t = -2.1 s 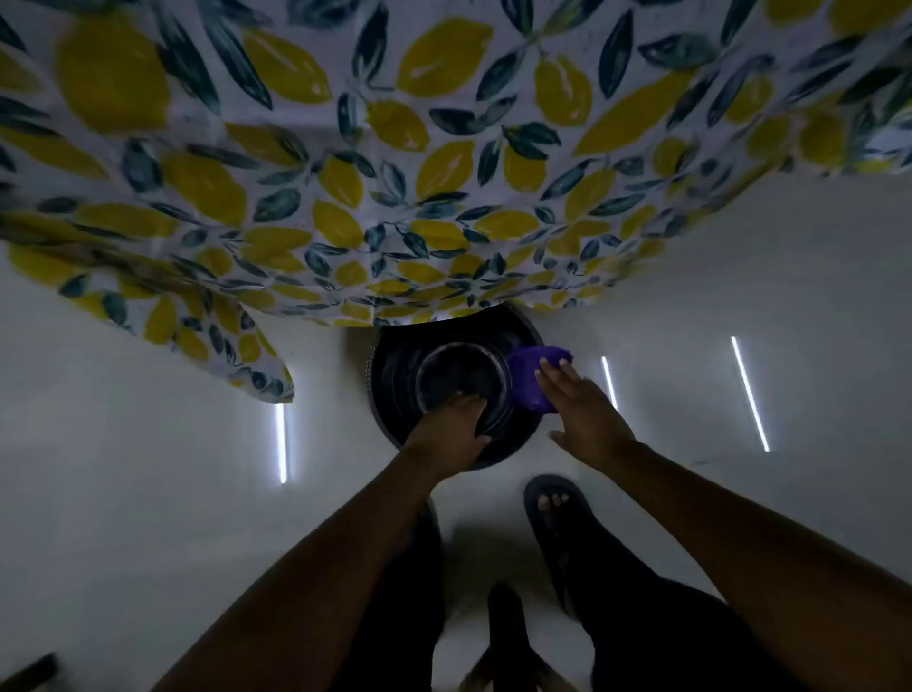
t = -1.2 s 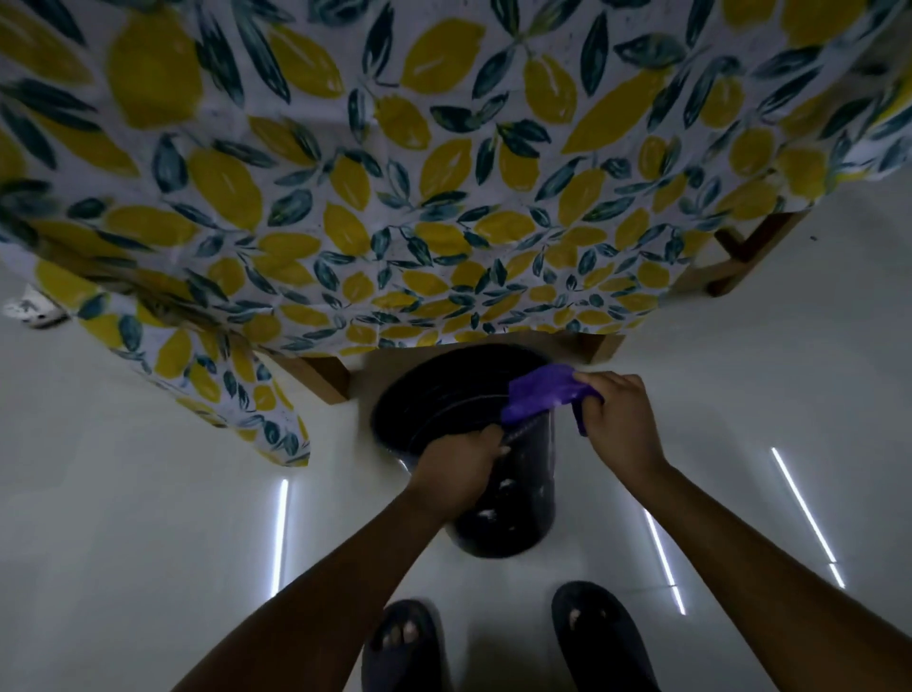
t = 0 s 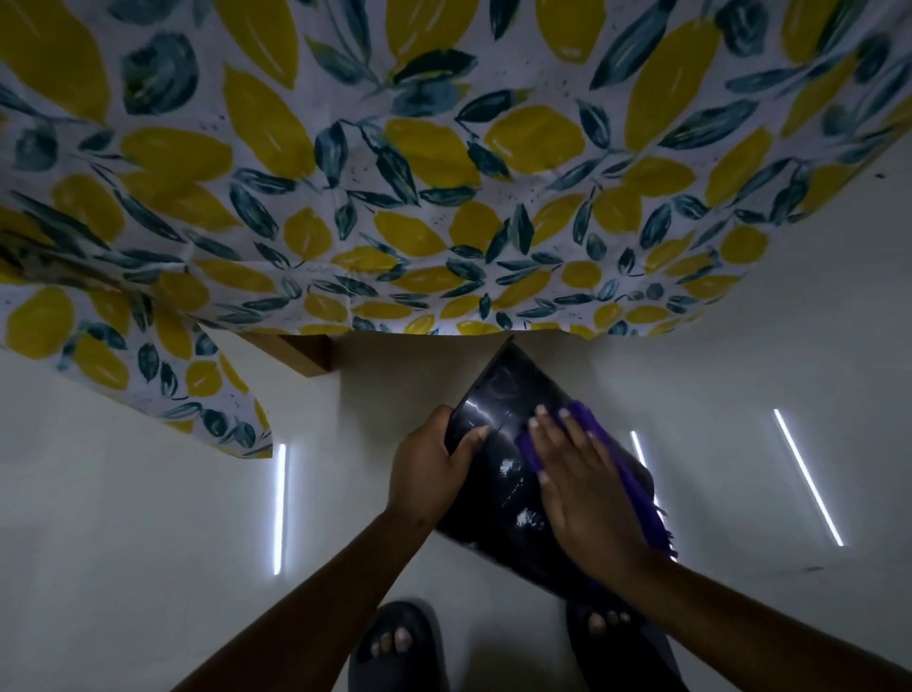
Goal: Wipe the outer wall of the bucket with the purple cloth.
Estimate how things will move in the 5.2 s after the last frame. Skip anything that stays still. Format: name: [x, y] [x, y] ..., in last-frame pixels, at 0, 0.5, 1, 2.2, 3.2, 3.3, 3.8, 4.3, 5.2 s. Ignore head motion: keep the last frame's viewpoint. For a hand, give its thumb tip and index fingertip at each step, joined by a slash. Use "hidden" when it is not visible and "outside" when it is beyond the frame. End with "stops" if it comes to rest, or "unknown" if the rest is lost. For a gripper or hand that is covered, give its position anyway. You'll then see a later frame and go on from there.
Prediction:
black plastic bucket: [530, 478] [531, 475] [533, 465] [532, 461] [521, 470] [522, 469] [521, 466] [525, 463] [516, 456]
purple cloth: [598, 471] [580, 472] [579, 469] [573, 456] [562, 467] [555, 479] [549, 471] [552, 465] [542, 467]
left hand: [482, 424]/[470, 422] [481, 418]/[469, 420] [486, 396]/[474, 407] [476, 399]/[471, 403] [475, 387]/[462, 410] [480, 382]/[467, 405] [483, 374]/[472, 393] [477, 387]/[472, 401] [476, 365]/[463, 379]
right hand: [541, 466]/[531, 417] [528, 487]/[522, 447] [531, 474]/[514, 427] [532, 482]/[521, 431] [516, 488]/[504, 439] [506, 507]/[485, 460] [504, 484]/[485, 438] [506, 481]/[487, 435] [502, 482]/[479, 434]

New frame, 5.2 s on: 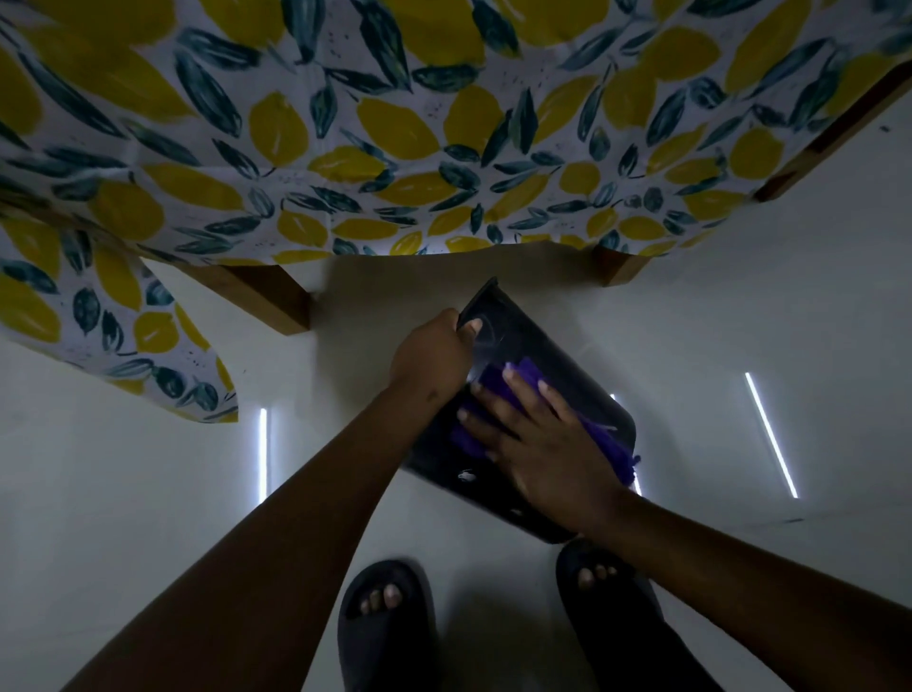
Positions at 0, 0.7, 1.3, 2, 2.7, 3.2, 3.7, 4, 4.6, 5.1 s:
black plastic bucket: [513, 414] [517, 405] [512, 405] [505, 413] [504, 413] [503, 407] [520, 384] [516, 394] [499, 419] [504, 424]
purple cloth: [542, 424] [565, 417] [549, 442] [570, 426] [543, 437] [526, 448] [535, 401] [532, 400] [563, 428] [546, 424]
left hand: [472, 316]/[457, 333] [451, 349]/[445, 348] [461, 322]/[448, 338] [448, 319]/[439, 338] [448, 324]/[437, 343] [451, 316]/[443, 334] [440, 339]/[450, 349] [441, 333]/[449, 348] [435, 319]/[430, 337] [426, 322]/[421, 338]
right hand: [498, 439]/[475, 390] [525, 425]/[515, 374] [505, 478]/[479, 428] [540, 401]/[543, 357] [496, 463]/[479, 411] [480, 474]/[456, 426] [487, 419]/[478, 366] [523, 349]/[511, 315] [541, 397]/[546, 354] [514, 429]/[516, 379]

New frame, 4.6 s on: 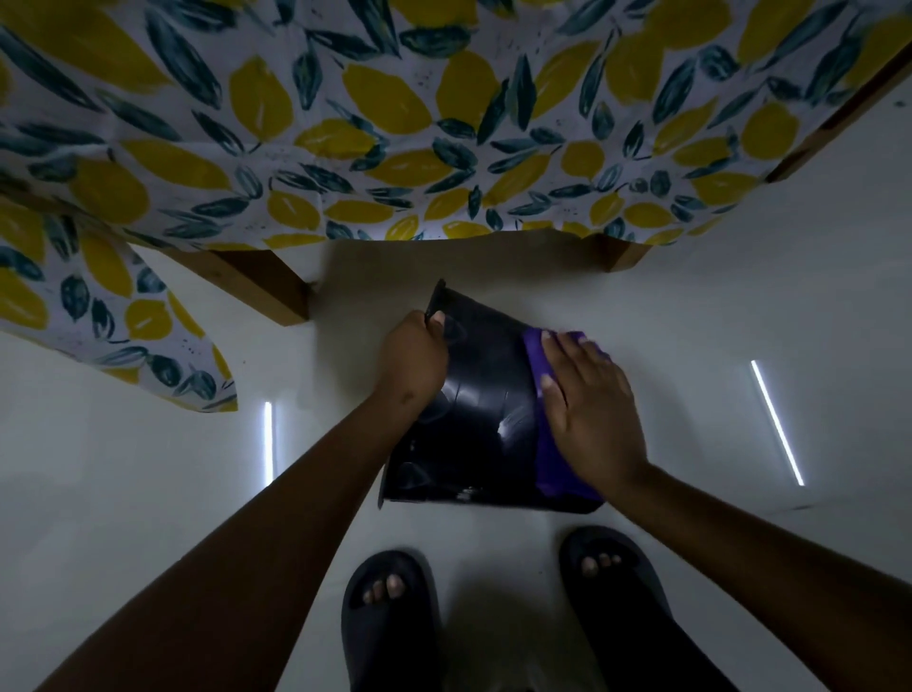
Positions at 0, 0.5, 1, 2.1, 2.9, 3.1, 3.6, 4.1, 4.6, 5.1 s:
black plastic bucket: [502, 408] [506, 413] [508, 416] [507, 391] [518, 385] [516, 390] [516, 389] [518, 390] [523, 403] [520, 409]
purple cloth: [567, 417] [549, 412] [557, 419] [544, 403] [570, 385] [573, 396] [540, 396] [527, 391] [530, 396] [543, 391]
left hand: [435, 307]/[430, 326] [425, 310]/[421, 327] [426, 309]/[422, 325] [444, 308]/[437, 307] [442, 308]/[429, 308] [451, 306]/[439, 312] [444, 324]/[430, 301] [441, 317]/[436, 303] [439, 318]/[435, 308] [441, 322]/[441, 314]
right hand: [544, 385]/[549, 342] [517, 418]/[518, 367] [521, 431]/[520, 379] [496, 424]/[491, 364] [536, 358]/[541, 314] [537, 374]/[546, 326] [488, 408]/[482, 351] [472, 405]/[468, 350] [476, 388]/[470, 341] [479, 382]/[476, 340]

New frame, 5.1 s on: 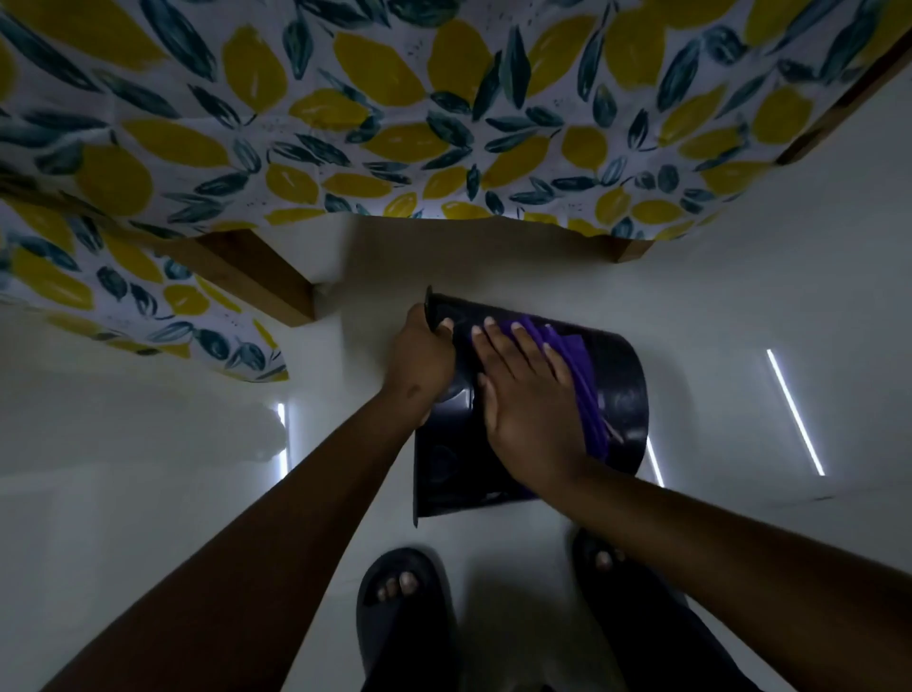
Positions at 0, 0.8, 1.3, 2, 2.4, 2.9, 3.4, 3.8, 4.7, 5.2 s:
black plastic bucket: [527, 404] [517, 428] [517, 431] [518, 429] [514, 434] [523, 419] [520, 412] [520, 410] [527, 386] [525, 397]
purple cloth: [550, 385] [549, 408] [556, 406] [533, 414] [535, 422] [542, 401] [562, 396] [545, 396] stops
left hand: [445, 319]/[445, 311] [459, 318]/[459, 317] [465, 345]/[454, 325] [465, 337]/[456, 320] [469, 328]/[457, 316] [466, 349]/[457, 342] [473, 318]/[463, 320] [468, 316]/[462, 321] [459, 329]/[453, 331] [452, 340]/[447, 349]
right hand: [485, 377]/[481, 336] [492, 407]/[487, 353] [531, 356]/[538, 324] [496, 386]/[495, 338] [493, 399]/[495, 344] [502, 378]/[505, 329] [536, 344]/[542, 309] [518, 342]/[521, 304] [520, 362]/[513, 318] [515, 343]/[508, 304]

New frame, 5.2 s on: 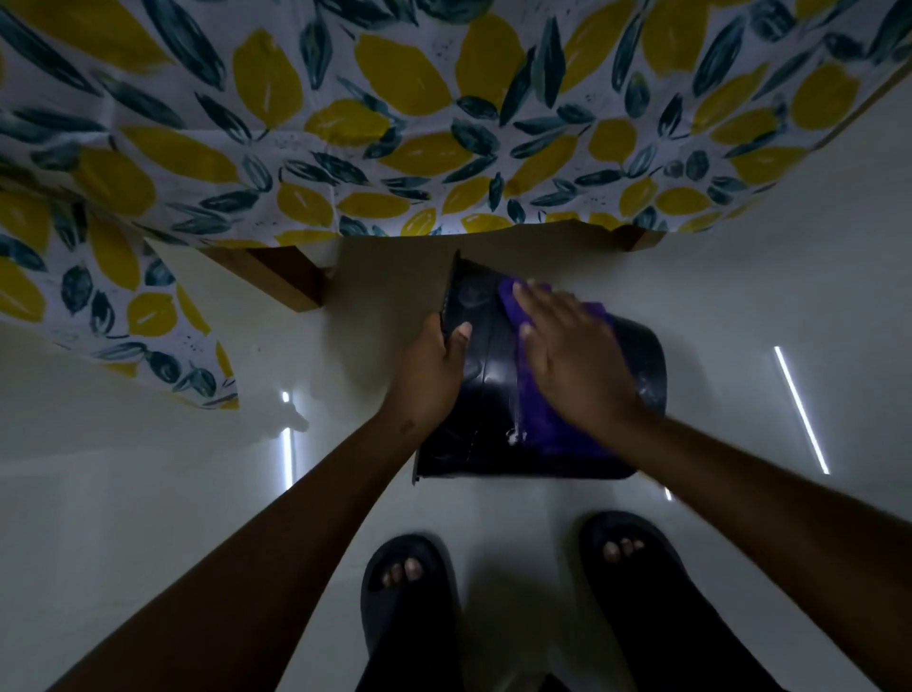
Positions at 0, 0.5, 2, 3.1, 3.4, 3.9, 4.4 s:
black plastic bucket: [539, 380] [532, 392] [532, 395] [535, 397] [535, 399] [537, 413] [538, 407]
purple cloth: [556, 374] [552, 381] [562, 396] [549, 391] [570, 390] [549, 369] [579, 404]
left hand: [465, 320]/[459, 330] [461, 305]/[460, 317] [466, 305]/[462, 312] [459, 303]/[454, 311] [460, 308]/[456, 319] [461, 331]/[464, 337] [460, 311]/[466, 324]
right hand: [529, 324]/[522, 286] [519, 328]/[511, 291] [518, 378]/[513, 329] [500, 366]/[493, 320] [516, 361]/[514, 320] [507, 299]/[497, 289] [505, 398]/[499, 342]

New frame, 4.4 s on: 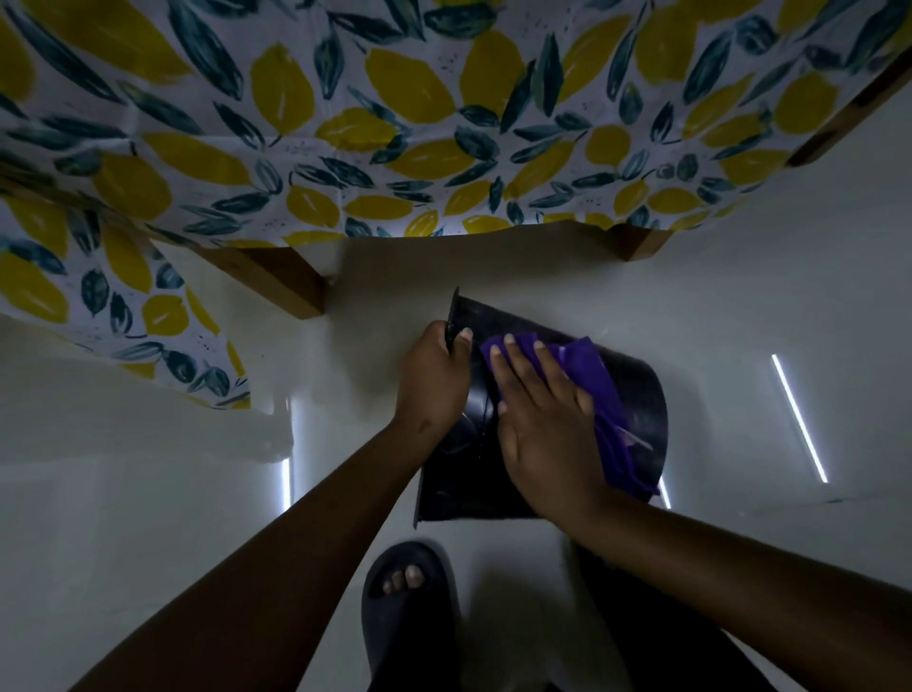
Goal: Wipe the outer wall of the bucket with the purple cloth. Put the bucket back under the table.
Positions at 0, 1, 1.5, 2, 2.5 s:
black plastic bucket: [539, 417] [462, 374] [483, 405] [479, 401] [509, 408]
purple cloth: [579, 414] [588, 419] [673, 324] [590, 355] [612, 349]
left hand: [462, 322]/[467, 335] [536, 480]/[534, 434] [508, 541]/[531, 525] [521, 536]/[496, 497] [390, 424]/[374, 356]
right hand: [507, 408]/[500, 353] [598, 350]/[590, 349] [677, 325]/[669, 302] [596, 380]/[612, 351] [624, 375]/[635, 346]

